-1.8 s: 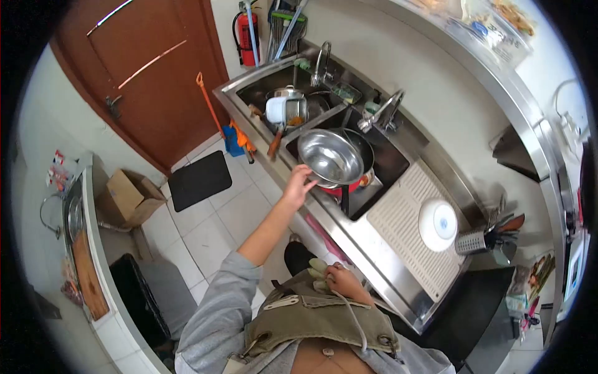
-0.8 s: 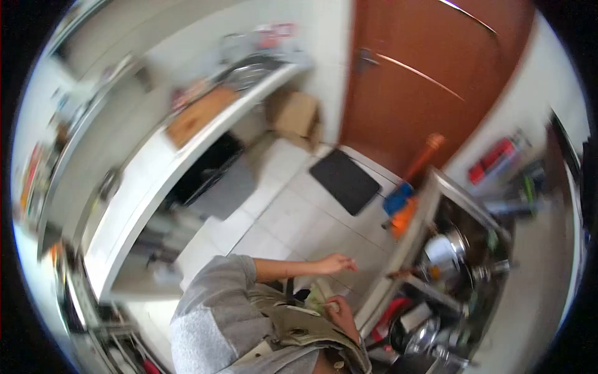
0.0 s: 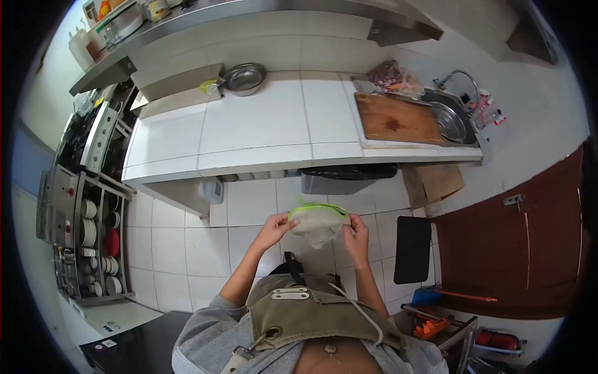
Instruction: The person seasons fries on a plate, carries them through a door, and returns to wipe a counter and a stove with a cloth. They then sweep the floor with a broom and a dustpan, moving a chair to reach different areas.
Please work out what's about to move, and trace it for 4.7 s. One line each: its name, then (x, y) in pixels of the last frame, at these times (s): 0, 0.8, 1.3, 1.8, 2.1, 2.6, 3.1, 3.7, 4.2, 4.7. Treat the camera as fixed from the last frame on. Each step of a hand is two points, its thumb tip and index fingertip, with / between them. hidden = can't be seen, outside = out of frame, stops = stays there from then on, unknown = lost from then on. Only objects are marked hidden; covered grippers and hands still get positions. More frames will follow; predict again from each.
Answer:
green-trimmed mesh strainer bag: (319, 223) (286, 213) (278, 243) (241, 294) (210, 328) (189, 351) (142, 348) (174, 352) outside (219, 364)
left hand: (297, 224)/(299, 223) (287, 198)/(287, 196) (256, 266)/(256, 261) (245, 318)/(240, 316) (205, 344)/(198, 346) (173, 368)/(171, 372) (135, 365)/(134, 367) (159, 373)/outside outside (222, 373)/outside
right hand: (344, 226)/(344, 218) (319, 226)/(314, 207) (306, 233)/(296, 234) (264, 287)/(241, 273) (207, 309)/(209, 309) (216, 336)/(217, 339) (142, 328)/(149, 334) (190, 339)/(195, 339) (193, 363)/(209, 363) (216, 353)/(219, 356)

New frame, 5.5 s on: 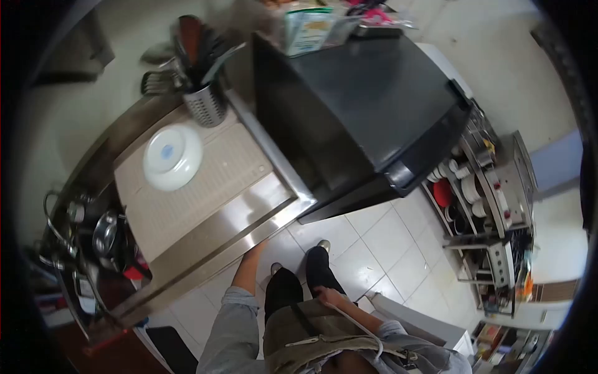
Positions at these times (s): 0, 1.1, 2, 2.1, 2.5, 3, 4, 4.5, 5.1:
yellow cloth: hidden hidden (518, 270) (518, 270) (518, 270) (518, 270) (509, 283) (509, 261) (509, 273)
left hand: (265, 229)/(259, 226) (343, 227)/(339, 224) (493, 255)/(491, 255) (488, 262)/(486, 261) (482, 258)/(477, 259) (489, 266)/(485, 267) (480, 297)/(476, 296) (461, 314)/(458, 315) (461, 312)/(457, 311)
right hand: (319, 295)/(317, 286) (397, 317)/(394, 317) (417, 309)/(411, 311) (428, 311)/(423, 313) (479, 315)/(476, 315) (517, 280)/(517, 280) (507, 284)/(508, 282) (507, 263)/(507, 262) (505, 275)/(506, 274)

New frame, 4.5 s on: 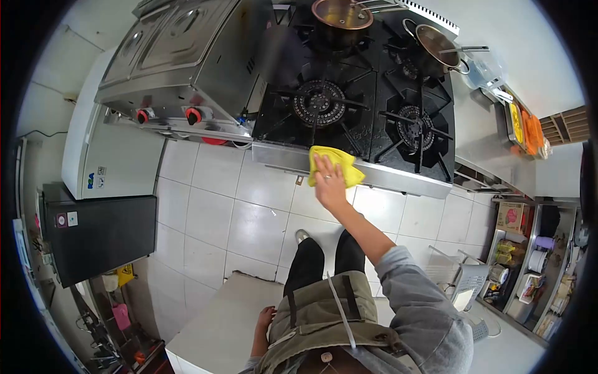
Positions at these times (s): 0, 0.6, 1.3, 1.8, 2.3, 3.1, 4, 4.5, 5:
yellow cloth: (335, 166) (383, 184) (263, 154) (377, 177) (436, 192) (467, 142) hidden hidden hidden
left hand: (270, 308)/(273, 306) (269, 303)/(271, 300) (276, 308)/(278, 305) (271, 303)/(272, 302) (276, 278)/(277, 278) (319, 277)/(319, 275) (212, 306)/(222, 306) (138, 306)/(145, 305) (162, 342)/(163, 338)
right hand: (319, 180)/(320, 177) (371, 196)/(371, 193) (255, 172)/(249, 164) (367, 189)/(366, 187) (427, 199)/(429, 199) (467, 153)/(465, 141) (216, 228)/(219, 228) (114, 261)/(116, 260) (154, 236)/(156, 231)

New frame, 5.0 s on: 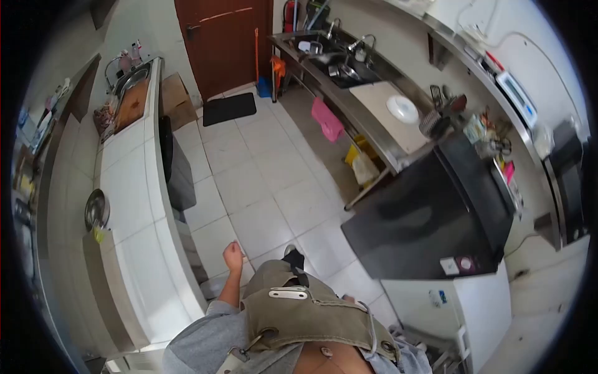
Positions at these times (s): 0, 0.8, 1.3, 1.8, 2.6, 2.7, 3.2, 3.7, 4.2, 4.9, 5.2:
blue broom: hidden (294, 15) (294, 15) (294, 15) (294, 15) (293, 16) outside outside outside (275, 9) (264, 14)
blue dustpan with orange handle: (263, 88) (263, 88) (263, 88) (263, 88) (263, 88) (263, 88) (263, 88) (264, 86) (258, 86) (250, 85) (234, 88)
left hand: (236, 241)/(241, 246) (258, 144)/(261, 147) (248, 154)/(252, 155) (233, 44)/(234, 45) (215, 65)/(217, 69) (215, 64)/(217, 68) (238, 47)/(238, 45) (260, 43)/(258, 44) (252, 41)/(250, 42) (241, 40)/(239, 40) (226, 40)/(225, 41)
right hand: (342, 296)/(343, 297) (330, 119)/(328, 121) (285, 66)/(284, 68) (293, 26)/(292, 28) (296, 23)/(298, 23) (294, 23)/(295, 24) outside outside outside (280, 11)/(280, 13) (268, 12)/(268, 15)

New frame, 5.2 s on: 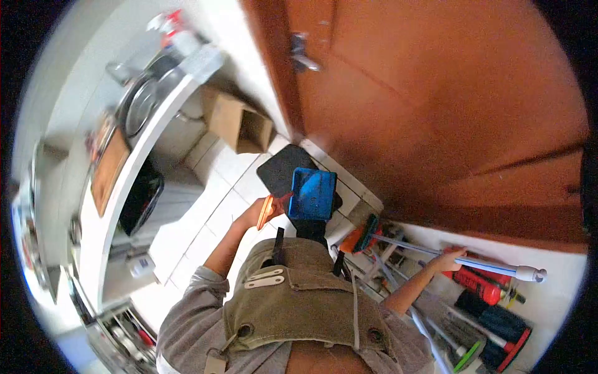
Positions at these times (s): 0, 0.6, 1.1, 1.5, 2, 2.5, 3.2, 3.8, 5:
blue broom: (439, 254) (226, 255) (137, 282) (115, 316) (101, 336) (102, 333) (90, 319) (76, 303) (61, 227)
blue dustpan with orange handle: (312, 194) (242, 227) (215, 283) (222, 313) (231, 311) (212, 319) (191, 336) hidden hidden
left hand: (282, 213)/(277, 212) (197, 288)/(200, 289) (181, 326)/(186, 328) (188, 354)/(192, 354) (194, 351)/(196, 350) (176, 358)/(179, 358) (152, 356)/(155, 355) (119, 333)/(122, 331) (60, 250)/(60, 249)
right hand: (463, 245)/(457, 246) (233, 227)/(255, 233) (150, 272)/(155, 270) (119, 305)/(121, 304) (99, 325)/(99, 324) (104, 325)/(105, 325) (93, 314)/(93, 314) (79, 301)/(79, 302) (66, 228)/(67, 231)

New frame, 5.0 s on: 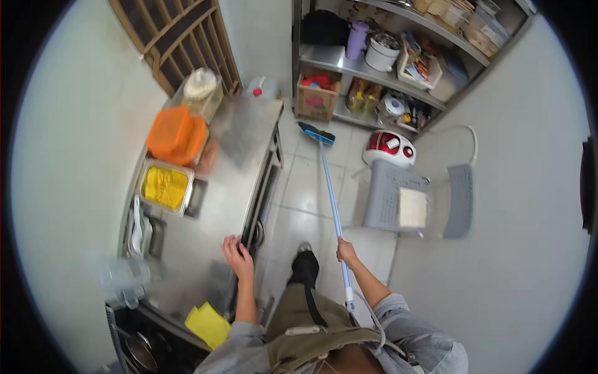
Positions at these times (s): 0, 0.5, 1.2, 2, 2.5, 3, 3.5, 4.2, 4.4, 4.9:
blue broom: (335, 208) (337, 187) (358, 168) (384, 222) (332, 129) (339, 160) stops
left hand: (242, 248)/(241, 241) (239, 223)/(234, 220) (242, 222)/(238, 221) (342, 224)/(341, 202) (341, 123)/(340, 127) (314, 139)/(321, 147) (317, 138)/(324, 146) (323, 137)/(328, 145) stops
right hand: (340, 236)/(338, 250) (351, 230)/(355, 244) (360, 183)/(357, 200) (390, 239)/(384, 249) (433, 224)/(426, 222) (427, 176)/(426, 176) (425, 174)/(426, 173) (431, 187)/(429, 188) (434, 189)/(431, 191) (429, 186)/(425, 189)

